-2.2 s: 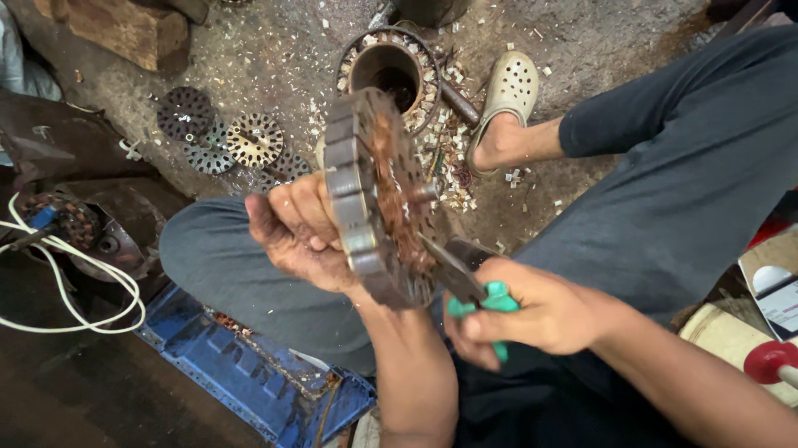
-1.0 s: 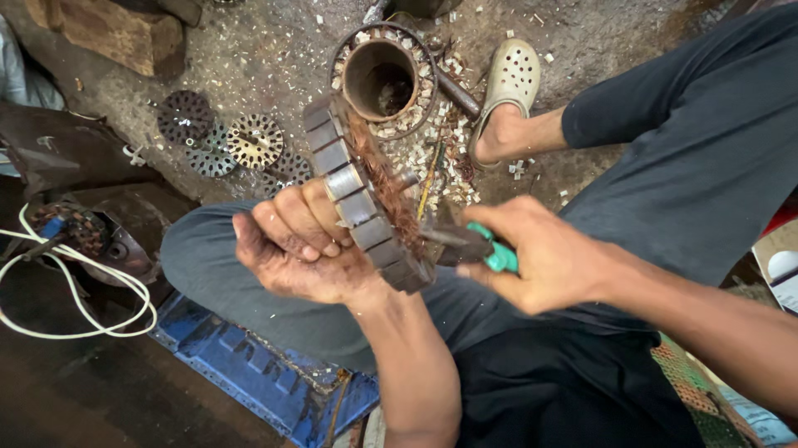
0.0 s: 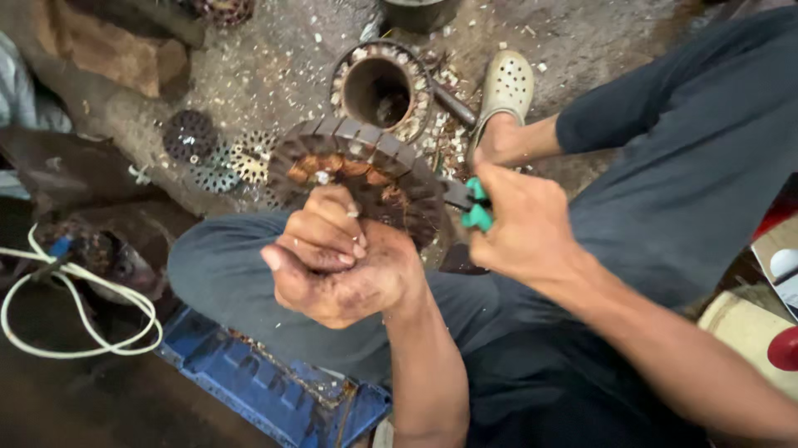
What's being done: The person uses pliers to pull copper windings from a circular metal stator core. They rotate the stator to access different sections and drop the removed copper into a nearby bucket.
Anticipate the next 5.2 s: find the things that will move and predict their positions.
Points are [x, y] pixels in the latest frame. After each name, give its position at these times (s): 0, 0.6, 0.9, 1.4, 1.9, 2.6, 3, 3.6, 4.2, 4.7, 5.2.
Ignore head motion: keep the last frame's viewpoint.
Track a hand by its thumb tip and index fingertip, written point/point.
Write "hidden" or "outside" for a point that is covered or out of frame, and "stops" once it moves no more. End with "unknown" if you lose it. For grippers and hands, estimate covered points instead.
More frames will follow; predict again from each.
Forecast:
round slotted metal stator with copper windings: [357, 187] [362, 182] [354, 175] [340, 179] [347, 186] [367, 187] [373, 193] [363, 196] [358, 190] [330, 192] [339, 192]
green-handled needle-nose pliers: [469, 202] [482, 205] [451, 227] [455, 204] [462, 211] [446, 258] [478, 248] [494, 212] [543, 164] [534, 162] [526, 182]
left hand: [289, 268]/[359, 257] [294, 263]/[283, 212] [230, 205]/[284, 237] [270, 216]/[316, 234] [267, 219]/[330, 229] [266, 161]/[298, 211] [249, 172]/[292, 222] [257, 177]/[288, 224] [247, 176]/[284, 222] [242, 186]/[273, 227] [254, 179]/[288, 218]
right hand: [473, 219]/[477, 183] [489, 226]/[494, 203] [459, 258]/[460, 245] [464, 222]/[478, 203] [474, 232]/[484, 213] [450, 315]/[460, 291] [498, 280]/[498, 260] [468, 240]/[446, 213] [477, 218]/[478, 196] [500, 185]/[501, 175] [518, 227]/[487, 190]

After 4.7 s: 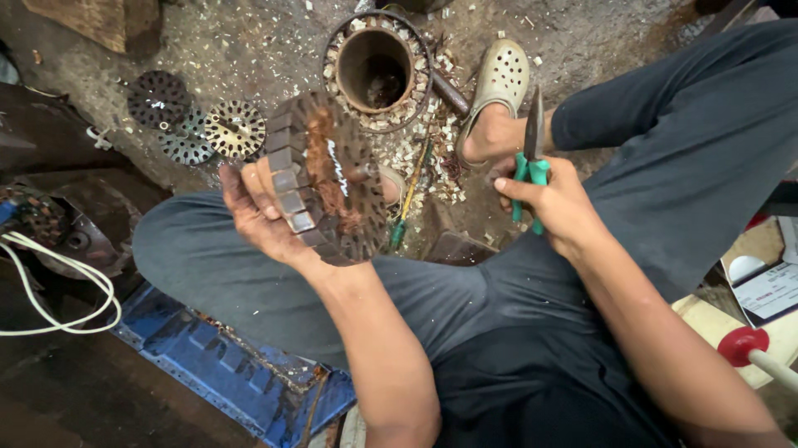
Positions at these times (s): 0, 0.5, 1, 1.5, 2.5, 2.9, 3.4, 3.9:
round slotted metal stator with copper windings: [324, 178] [335, 178] [347, 183] [369, 182] [427, 222] [415, 216] [407, 208] [394, 200]
green-handled needle-nose pliers: [531, 163] [523, 182] [461, 246] [490, 235] [509, 330] [519, 321] [513, 290] [533, 227]
left hand: [228, 164]/[260, 210] [244, 157]/[279, 202] [241, 162]/[283, 213] [244, 162]/[290, 217] [302, 172]/[340, 226] [295, 172]/[330, 221] [275, 180]/[314, 233] [253, 223]/[308, 268]
right hand: [495, 184]/[497, 173] [512, 227]/[482, 188] [497, 279]/[450, 196] [538, 266]/[468, 192] [556, 365]/[480, 382] [596, 401]/[463, 345] [535, 326]/[484, 251] [562, 210]/[520, 166]

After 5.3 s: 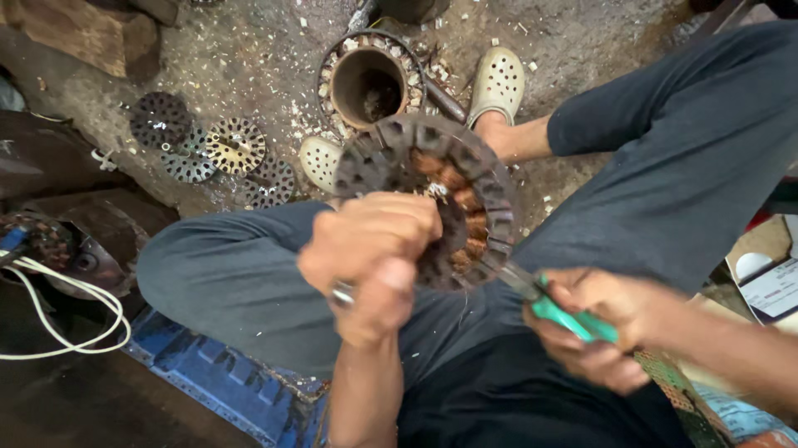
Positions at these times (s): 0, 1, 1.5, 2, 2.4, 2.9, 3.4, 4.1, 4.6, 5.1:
round slotted metal stator with copper windings: [424, 199] [388, 165] [353, 114] [357, 91] [368, 89] [366, 87] [367, 86] [363, 89] [364, 94] [354, 86]
green-handled needle-nose pliers: [542, 300] [492, 237] [493, 178] [467, 142] [415, 89] [413, 91] [447, 127] [408, 90] [406, 108] [436, 119]
left hand: [402, 269]/[381, 282] [363, 150]/[368, 192] [383, 86]/[389, 98] [292, 66]/[312, 55] [318, 69]/[304, 63] [349, 63]/[310, 63] [351, 65]/[323, 66] [342, 65]/[320, 67] [372, 65]/[298, 65] [352, 61]/[297, 66]
right hand: [552, 284]/[576, 347] [502, 264]/[491, 239] [506, 209]/[485, 150] [497, 168]/[460, 109] [446, 100]/[398, 64] [432, 85]/[426, 63] [442, 154]/[447, 141] [423, 101]/[402, 73] [422, 100]/[416, 79] [439, 146]/[434, 108]

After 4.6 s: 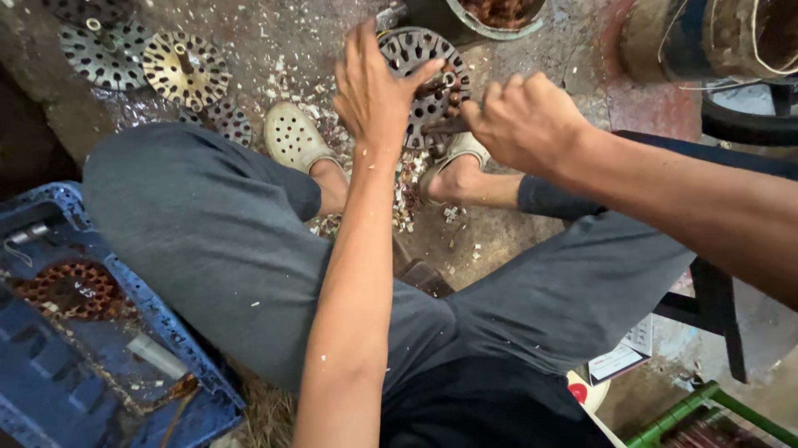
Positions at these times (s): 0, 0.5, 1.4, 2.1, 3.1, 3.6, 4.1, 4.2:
green-handled needle-nose pliers: [464, 123] [476, 145] [455, 174] [462, 175] [488, 114] [459, 168] [436, 155] [439, 154]
left hand: [441, 65]/[365, 20] [430, 51]/[360, 19] [426, 64]/[364, 26] [426, 57]/[365, 26] [434, 60]/[375, 37] [427, 59]/[370, 33] [429, 51]/[379, 25] [428, 54]/[371, 23]
right hand: [486, 124]/[486, 103] [472, 170]/[475, 134] [448, 191]/[448, 179] [467, 189]/[450, 187] [470, 126]/[451, 116] [451, 175]/[440, 124] [439, 188]/[442, 135] [441, 186]/[446, 135]

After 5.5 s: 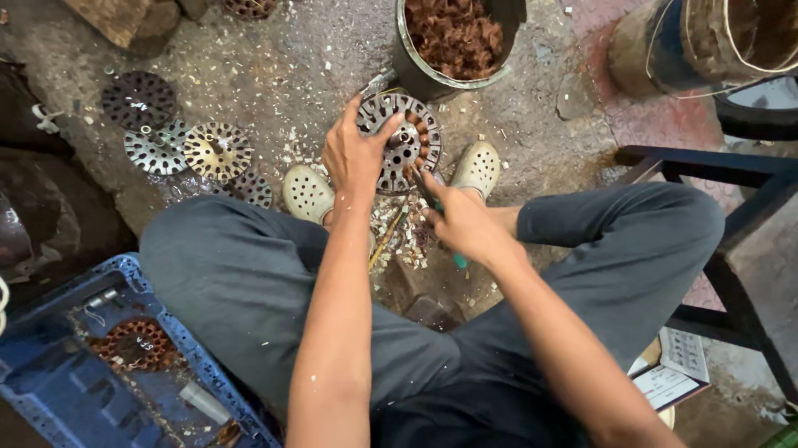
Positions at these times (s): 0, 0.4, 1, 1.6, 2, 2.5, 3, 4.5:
green-handled needle-nose pliers: [436, 209] [435, 216] [430, 220] [448, 191] [449, 189] [421, 214] [428, 212] [416, 225]
right hand: [431, 213]/[427, 170] [430, 204]/[423, 176] [423, 226]/[430, 204] [450, 214]/[446, 176] [465, 216]/[450, 172] [437, 234]/[411, 229] [420, 232]/[439, 231] [423, 263]/[414, 222]

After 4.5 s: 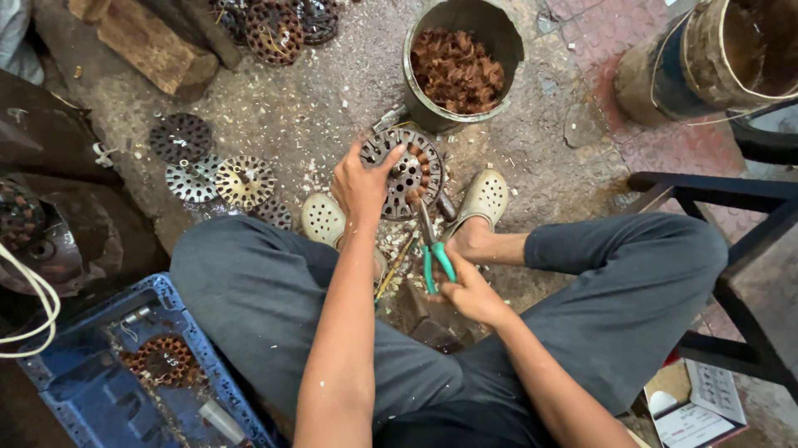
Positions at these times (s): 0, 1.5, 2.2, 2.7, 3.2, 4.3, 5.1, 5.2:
green-handled needle-nose pliers: [433, 248] [428, 234] [444, 228] [454, 212] [517, 237] [481, 202] [466, 192] [467, 195]
right hand: [440, 284]/[431, 245] [451, 271]/[423, 242] [439, 255]/[456, 217] [452, 236]/[458, 209] [516, 249]/[505, 253] [488, 227]/[492, 178] [488, 203]/[461, 169] [488, 205]/[467, 171]

